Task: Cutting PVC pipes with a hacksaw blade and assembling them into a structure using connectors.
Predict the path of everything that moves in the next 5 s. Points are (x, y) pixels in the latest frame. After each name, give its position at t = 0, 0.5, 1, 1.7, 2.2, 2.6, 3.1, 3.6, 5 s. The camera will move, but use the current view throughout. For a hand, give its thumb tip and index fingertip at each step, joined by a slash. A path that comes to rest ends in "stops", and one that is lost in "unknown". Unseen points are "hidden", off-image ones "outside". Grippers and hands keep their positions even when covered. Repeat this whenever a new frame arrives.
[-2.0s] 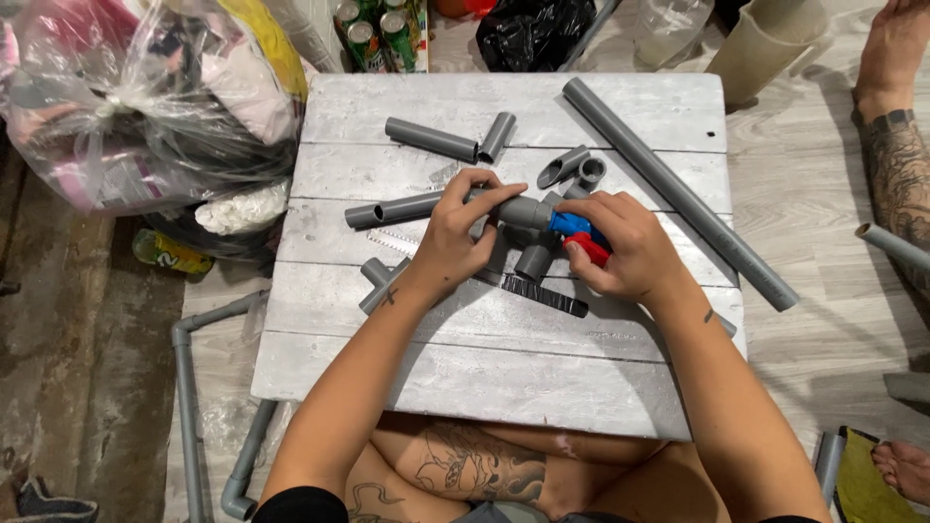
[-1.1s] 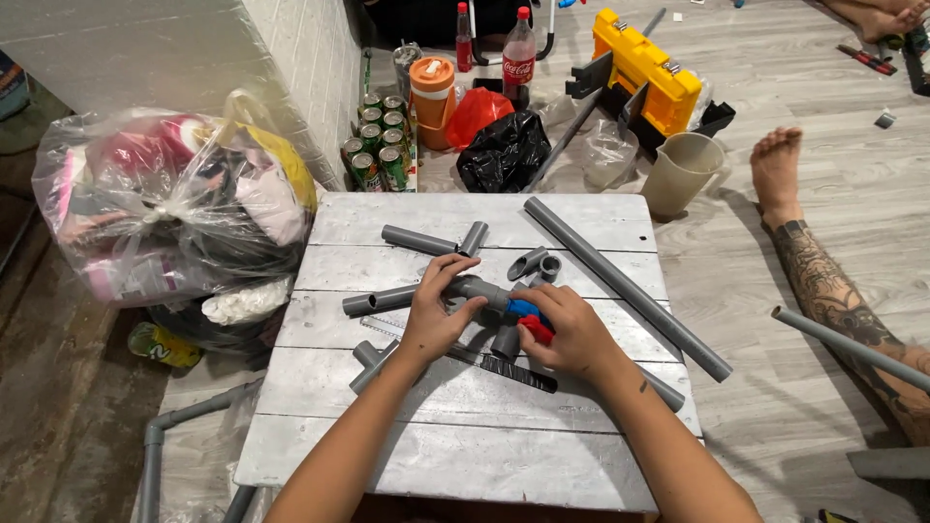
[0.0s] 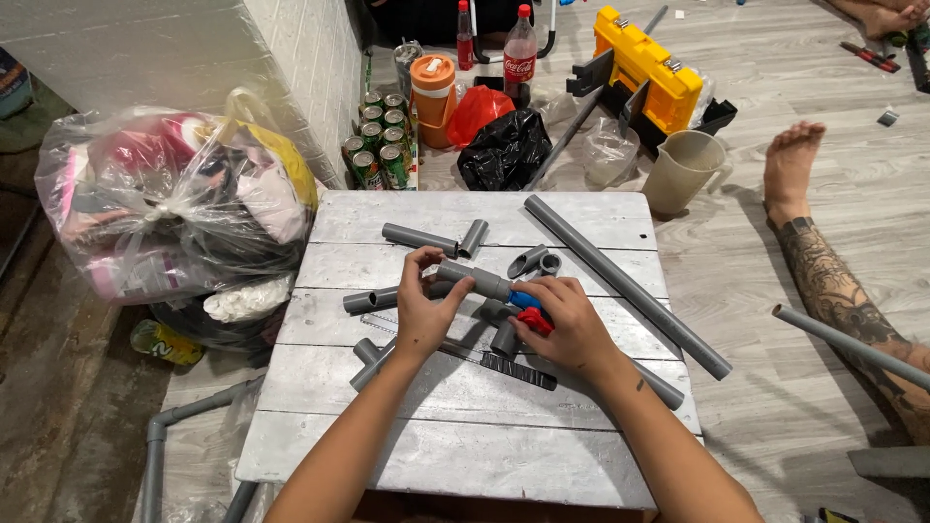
blue tap with red handle and grey socket: (522, 299) (522, 300) (523, 300) (531, 290) (534, 285) (536, 283) (528, 289) stops
short grey pipe piece: (456, 272) (451, 278) (456, 289) (461, 290) (465, 289) (469, 268) (458, 271) (443, 264) (459, 292)
left hand: (476, 279)/(443, 251) (460, 273)/(455, 245) (461, 288)/(477, 256) (480, 299)/(480, 263) (485, 297)/(484, 270) (467, 279)/(443, 237) (464, 274)/(467, 247) (439, 259)/(446, 242) (470, 286)/(489, 270)
right hand: (511, 327)/(510, 285) (510, 326)/(511, 285) (513, 319)/(509, 283) (527, 304)/(523, 275) (531, 298)/(529, 270) (531, 298)/(533, 268) (520, 304)/(522, 273) stops

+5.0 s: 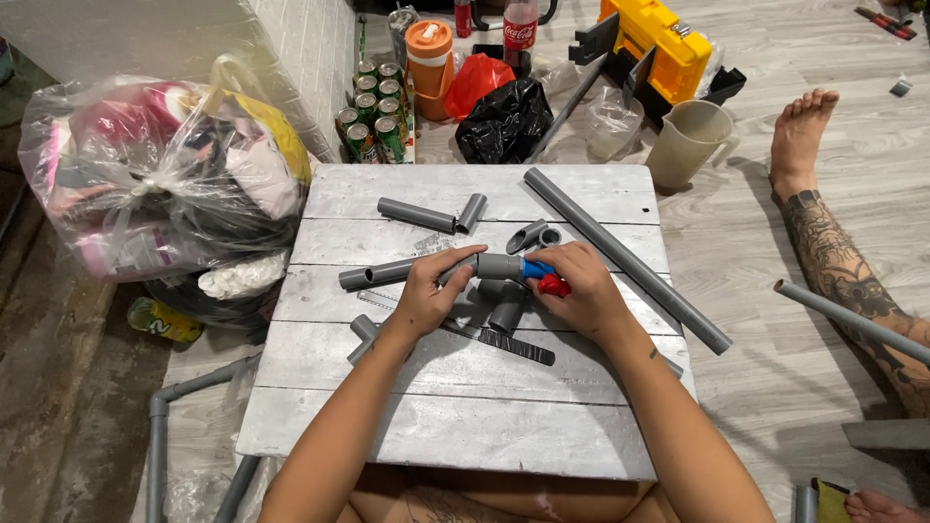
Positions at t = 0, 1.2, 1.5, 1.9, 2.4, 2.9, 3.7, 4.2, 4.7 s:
blue tap with red handle and grey socket: (533, 270) (568, 244) stops
short grey pipe piece: (458, 270) (459, 264) (460, 266) (466, 270) (481, 266) stops
grey pipe with slanted tip and hole: (392, 272) (392, 272) (392, 272) (392, 272) (392, 272) (407, 265) (423, 256) (435, 245) (376, 228)
grey pipe with tee fitting: (671, 368) (671, 368) (671, 368) (671, 368) (671, 368) (551, 272) (630, 246) (571, 238) (536, 271)
hacksaw blade with black taped handle: (462, 328) (462, 328) (462, 328) (462, 328) (462, 328) (462, 328) (478, 331) (493, 345) (495, 340)
left hand: (470, 264)/(488, 247) (476, 267)/(479, 242) (476, 268)/(477, 245) (474, 273)/(480, 249) (474, 275)/(481, 251) (456, 271)/(462, 241) (468, 256)/(469, 232) (459, 248)/(441, 220) (392, 229)/(395, 213)
right hand: (528, 282)/(527, 255) (560, 257)/(568, 228) (572, 250)/(576, 222) (561, 264)/(570, 220) (534, 290)/(553, 283) (538, 283)/(555, 261) (638, 247)/(658, 213) (554, 249)/(566, 239) (545, 287)/(546, 266)

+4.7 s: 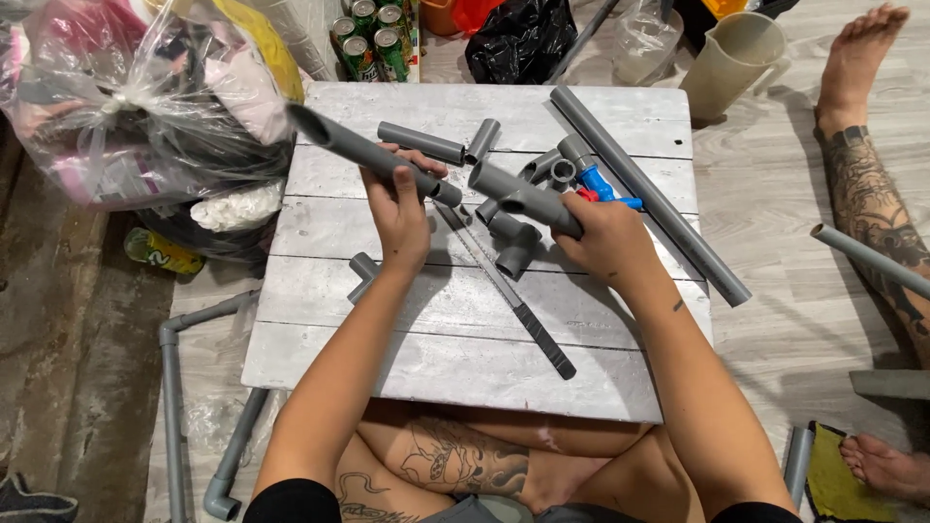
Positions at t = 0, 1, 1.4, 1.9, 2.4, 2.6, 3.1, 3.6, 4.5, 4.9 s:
grey pipe with slanted tip and hole: (378, 157) (369, 162) (374, 162) (377, 201) (372, 358) (357, 397) (351, 435) (400, 502) (330, 471) (293, 448)
grey pipe with tee fitting: (555, 215) (541, 224) (548, 223) (572, 226) (570, 324) (568, 377) (599, 424) (611, 437) (538, 405) (463, 419)
left hand: (395, 164)/(398, 146) (380, 163)/(393, 156) (394, 163)/(407, 157) (464, 245)/(452, 250) (399, 351)/(374, 335) (376, 371)/(368, 353) (378, 387)/(374, 387) (450, 497)/(427, 478) (415, 453)/(405, 430) (366, 426)/(362, 401)
right hand: (560, 233)/(562, 210) (563, 248)/(559, 232) (566, 247)/(560, 227) (581, 219)/(577, 199) (580, 290)/(584, 283) (573, 311)/(586, 317) (609, 388)/(609, 372) (612, 398)/(611, 385) (584, 398)/(580, 377) (544, 331)/(548, 299)

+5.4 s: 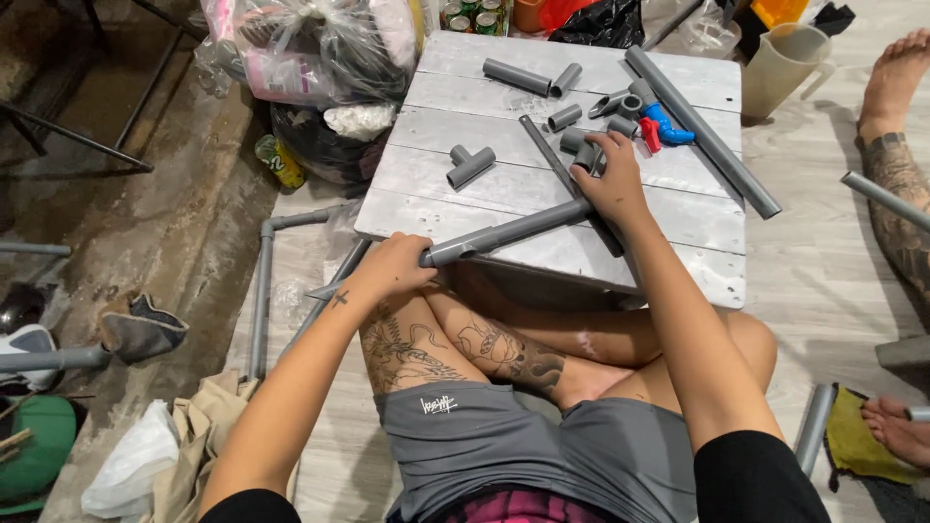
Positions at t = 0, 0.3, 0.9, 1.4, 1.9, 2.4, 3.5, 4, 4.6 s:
grey pipe with slanted tip and hole: (385, 270) (383, 255) (421, 221) (432, 213) (424, 214) (423, 206) stops
grey pipe with tee fitting: (526, 227) (538, 225) (612, 210) (650, 238) (643, 256) stops
grey elbow connector: (587, 150) (597, 154) (657, 174) (662, 179) (659, 175) (645, 170) (641, 160) stops
grey tee connector: (469, 166) (469, 166) (469, 166) (469, 166) (469, 166) (469, 166) (476, 165) (628, 197) (633, 201)
left hand: (429, 269)/(425, 262) (426, 260)/(420, 247) (478, 226)/(473, 205) (495, 213)/(482, 200) (476, 198)/(469, 197) (477, 197)/(471, 199) (484, 181)/(481, 185) (614, 218)/(615, 215) (615, 226)/(620, 218)
right hand: (568, 168)/(585, 135) (590, 177)/(598, 142) (656, 178)/(662, 160) (661, 186)/(668, 164) (659, 190)/(675, 159) (646, 197)/(644, 167) (605, 219)/(615, 203) (612, 212)/(646, 159) (633, 212)/(638, 187)

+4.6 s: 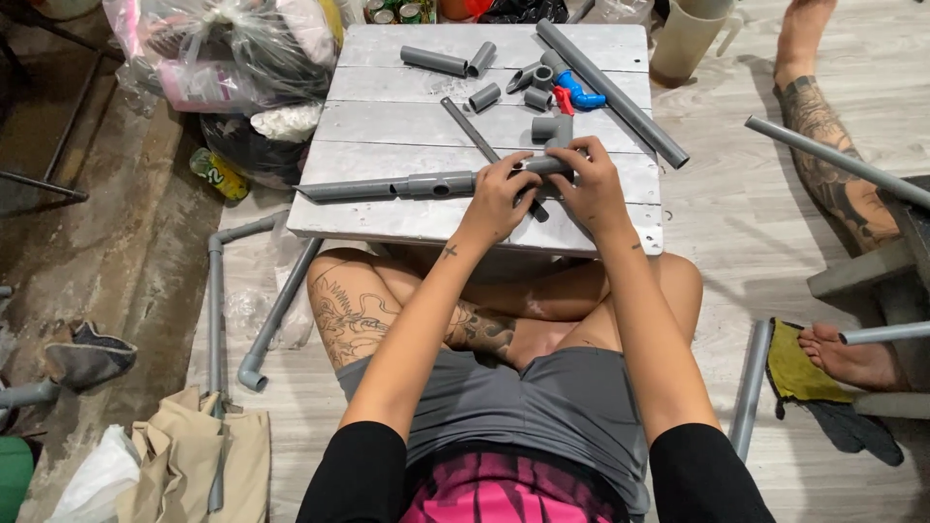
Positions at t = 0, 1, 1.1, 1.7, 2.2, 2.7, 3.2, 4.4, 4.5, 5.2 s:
blue tap with red handle and grey socket: (571, 84) (571, 84) (571, 84) (571, 84) (571, 84) (571, 84) (571, 84) (559, 83) (558, 87) (545, 72)
grey pipe with slanted tip and hole: (353, 189) (329, 199) (329, 196) (326, 195) (327, 196) (316, 191) (315, 189) (313, 147) (310, 158) (303, 169)
grey pipe with tee fitting: (468, 182) (441, 185) (440, 185) (442, 187) (434, 186) (391, 156) (368, 118) (379, 54) (380, 56) (398, 64)
grey tee connector: (549, 166) (563, 159) (563, 160) (556, 159) (537, 160) (524, 156) (518, 155) (501, 118) stops
left hand: (536, 191)/(539, 182) (519, 176)/(508, 161) (522, 179)/(508, 164) (523, 183)/(506, 178) (521, 184)/(508, 178) (520, 195)/(511, 176) (518, 201)/(514, 179) (503, 183)/(503, 165) stops
right hand: (551, 176)/(548, 151) (561, 169)/(554, 148) (561, 169)/(554, 148) (555, 171)/(552, 147) (557, 173)/(548, 149) (540, 178)/(541, 156) (542, 183)/(539, 160) (549, 100)/(552, 97) (549, 97)/(550, 94) (520, 175)/(517, 162)

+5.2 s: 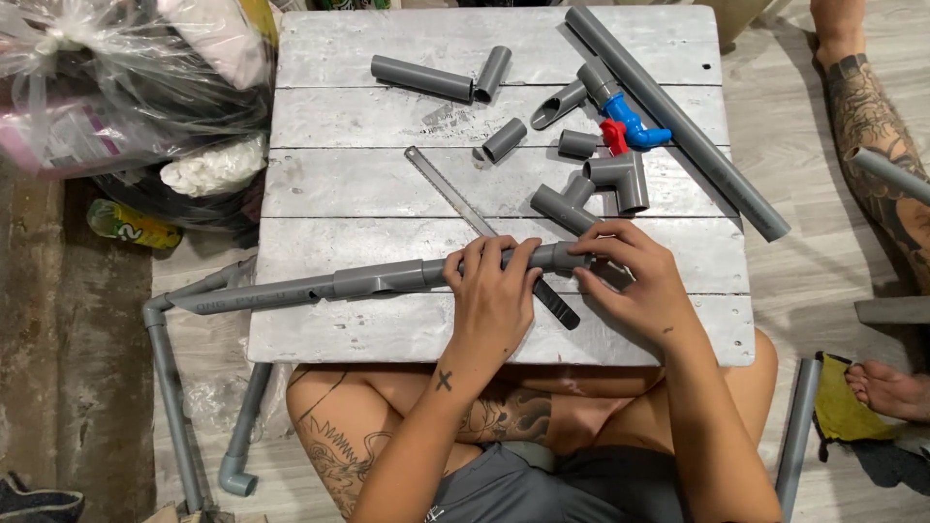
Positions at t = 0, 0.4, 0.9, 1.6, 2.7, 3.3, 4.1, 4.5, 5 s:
grey pipe with slanted tip and hole: (254, 296) (253, 293) (258, 284) (262, 286) (242, 228) (247, 223) (246, 227) (242, 232) (263, 214)
grey pipe with tee fitting: (450, 269) (449, 271) (450, 272) (463, 278) (414, 280) (410, 280) (409, 277) (411, 275) (431, 276)
long grey PVC pipe: (676, 122) (676, 122) (676, 122) (671, 125) (697, 365) (707, 377) (709, 375) (700, 374) (701, 392)
left hand: (538, 267)/(538, 242) (540, 267)/(540, 244) (549, 275)/(544, 250) (562, 292)/(560, 252) (513, 332)/(518, 293) (510, 336)/(518, 298) (511, 331)/(515, 294) (515, 324)/(515, 289) (530, 328)/(537, 296)
right hand: (574, 267)/(570, 248) (579, 269)/(574, 252) (579, 276)/(572, 257) (718, 207)/(721, 157) (811, 419)/(809, 368) (850, 416)/(846, 374) (865, 420)/(867, 379) (798, 439)/(790, 375) (711, 430)/(677, 365)

